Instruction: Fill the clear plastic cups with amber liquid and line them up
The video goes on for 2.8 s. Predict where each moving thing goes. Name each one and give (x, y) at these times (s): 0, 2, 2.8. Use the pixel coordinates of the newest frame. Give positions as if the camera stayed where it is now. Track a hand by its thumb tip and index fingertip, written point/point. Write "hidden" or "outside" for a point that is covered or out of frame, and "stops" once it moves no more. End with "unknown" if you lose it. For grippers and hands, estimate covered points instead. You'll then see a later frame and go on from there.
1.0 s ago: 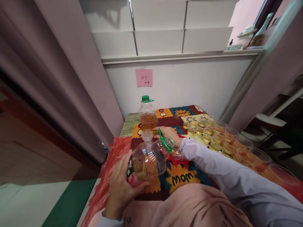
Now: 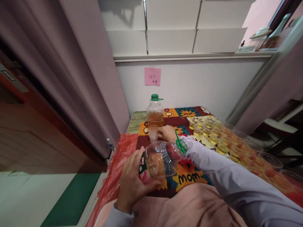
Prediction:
large plastic bottle with pink label: (160, 160) (157, 165) (156, 151)
left hand: (160, 182)/(143, 149) (158, 185)/(138, 154) (155, 167)/(141, 142)

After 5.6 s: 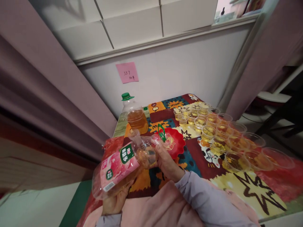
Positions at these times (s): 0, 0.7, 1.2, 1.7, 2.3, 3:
left hand: (111, 176)/(114, 166) (105, 179)/(105, 163) (105, 176)/(105, 162) (103, 179)/(106, 162) (101, 178)/(107, 162) (96, 179)/(107, 162)

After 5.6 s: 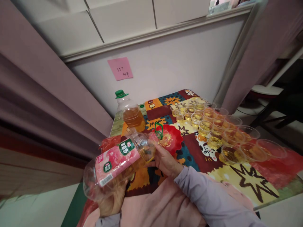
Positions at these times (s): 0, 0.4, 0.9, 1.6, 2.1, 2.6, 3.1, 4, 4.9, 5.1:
large plastic bottle with pink label: (121, 160) (121, 160) (121, 160) (121, 160) (120, 160) (120, 160) (120, 160) (120, 160) (127, 158) (130, 158)
left hand: (93, 182)/(104, 162) (93, 181)/(103, 163) (94, 180)/(105, 161) (93, 181)/(104, 162) (94, 181)/(103, 162) (94, 181)/(103, 162) (94, 180)/(105, 161) (93, 182)/(104, 161) (106, 175)/(111, 162) (110, 171)/(113, 161)
right hand: (152, 142)/(144, 142) (152, 141)/(144, 143) (152, 141)/(145, 143) (153, 141)/(144, 143) (153, 141)/(144, 143) (152, 141)/(144, 143) (152, 141)/(145, 143) (153, 141)/(146, 143) (153, 142)/(149, 138) (153, 145)/(152, 137)

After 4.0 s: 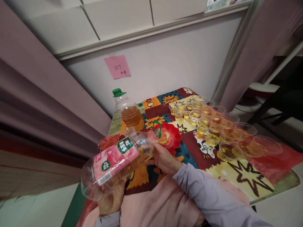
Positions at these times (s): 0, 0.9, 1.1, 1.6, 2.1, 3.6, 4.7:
large plastic bottle with pink label: (118, 159) (125, 157) (129, 156) (131, 155) (124, 158) (121, 161) (117, 167)
clear plastic cup: (163, 137) (163, 137) (163, 137) (163, 137) (160, 138) (184, 117) (183, 121)
left hand: (91, 181)/(103, 161) (105, 174)/(109, 161) (109, 170)/(112, 161) (132, 178)/(111, 147) (125, 178)/(104, 153) (121, 176)/(101, 155) (120, 182)/(96, 162)
right hand: (151, 140)/(144, 142) (152, 140)/(147, 136) (151, 144)/(150, 135) (139, 156)/(140, 145) (160, 137)/(161, 126) (181, 122)/(183, 110) (174, 138)/(176, 130)

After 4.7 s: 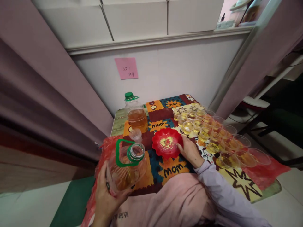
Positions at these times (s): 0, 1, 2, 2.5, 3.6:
large plastic bottle with pink label: (126, 169) (131, 171) (135, 172) (132, 163) (130, 158)
clear plastic cup: (135, 135) hidden (142, 126) (164, 140) (163, 141)
left hand: (129, 183)/(105, 163) (135, 187)/(107, 170) (137, 189)/(112, 168) (134, 180)/(111, 160) (133, 175)/(111, 156)

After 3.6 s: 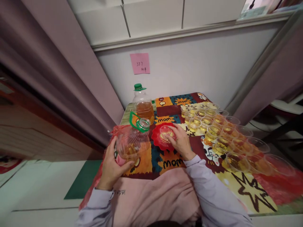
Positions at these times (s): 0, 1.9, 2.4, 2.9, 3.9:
large plastic bottle with pink label: (132, 143) (140, 146) (125, 148) (125, 147) (126, 144)
left hand: (133, 158)/(116, 138) (118, 154)/(121, 145) (114, 155)/(119, 146) (108, 159)/(107, 149) (108, 157)/(110, 145)
right hand: (168, 134)/(169, 127) (155, 141)/(154, 131) (148, 130)/(146, 123) (152, 131)/(147, 127) (155, 130)/(149, 130)

